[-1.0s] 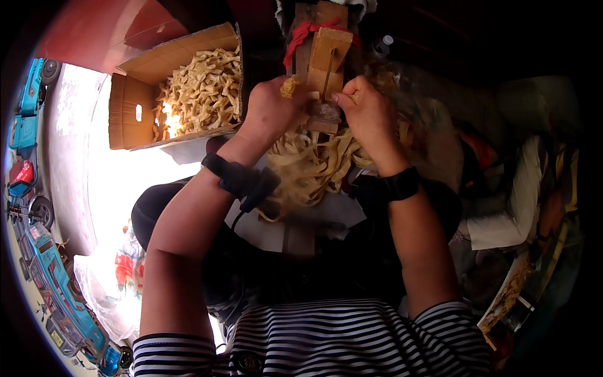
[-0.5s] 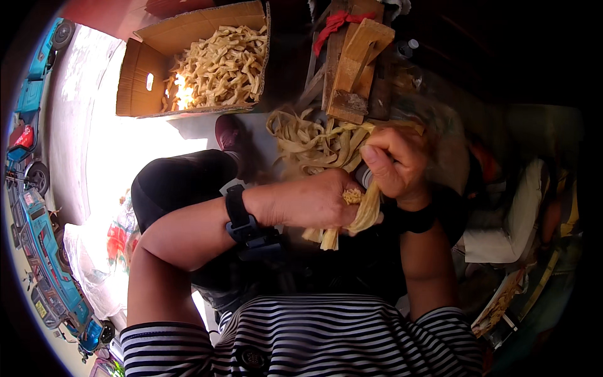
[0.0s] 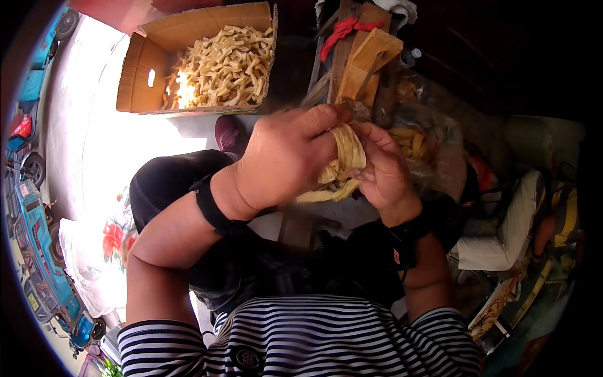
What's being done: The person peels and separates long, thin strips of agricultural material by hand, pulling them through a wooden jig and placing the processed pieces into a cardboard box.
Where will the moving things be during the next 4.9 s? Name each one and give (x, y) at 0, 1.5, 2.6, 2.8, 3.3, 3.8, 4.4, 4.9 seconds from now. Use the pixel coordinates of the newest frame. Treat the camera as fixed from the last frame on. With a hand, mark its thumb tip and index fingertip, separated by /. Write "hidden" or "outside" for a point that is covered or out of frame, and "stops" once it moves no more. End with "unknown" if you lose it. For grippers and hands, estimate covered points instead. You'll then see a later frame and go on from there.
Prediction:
bunch of knotted yellow strip pieces: (329, 172) (313, 76) (327, 152) (321, 163) (264, 101) (304, 104) (228, 20) hidden
long pale yellow strip: (348, 156) (367, 97) (350, 139) (336, 157) (342, 141) (359, 128) (415, 140) (357, 171)
left hand: (326, 154)/(343, 137) (342, 87)/(328, 93) (334, 149)/(344, 128) (317, 163)/(324, 151) (324, 101)/(326, 103) (339, 114)/(333, 111) (259, 19)/(246, 21) (363, 176)/(363, 179)
right hand: (362, 135)/(345, 133) (370, 103)/(381, 104) (367, 135)/(356, 131) (340, 151)/(336, 157) (374, 142)/(359, 174) (374, 122)/(372, 128) (503, 141)/(488, 128) (343, 174)/(363, 167)

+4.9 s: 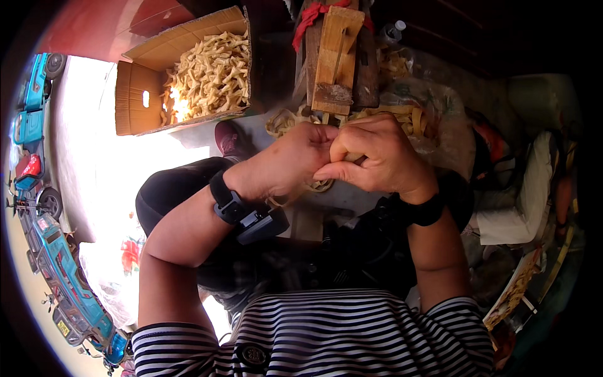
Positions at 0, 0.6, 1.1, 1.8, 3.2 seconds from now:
long pale yellow strip: (341, 158) (328, 166) (319, 139) (299, 125) (327, 120)
left hand: (349, 162)/(351, 166) (315, 168)/(325, 152) (305, 147)/(312, 137) (316, 128)/(314, 115) (292, 85)/(303, 78)
right hand: (325, 163)/(344, 153) (318, 169)/(307, 166) (327, 141)/(324, 141) (329, 129)/(322, 160) (344, 132)/(349, 122)

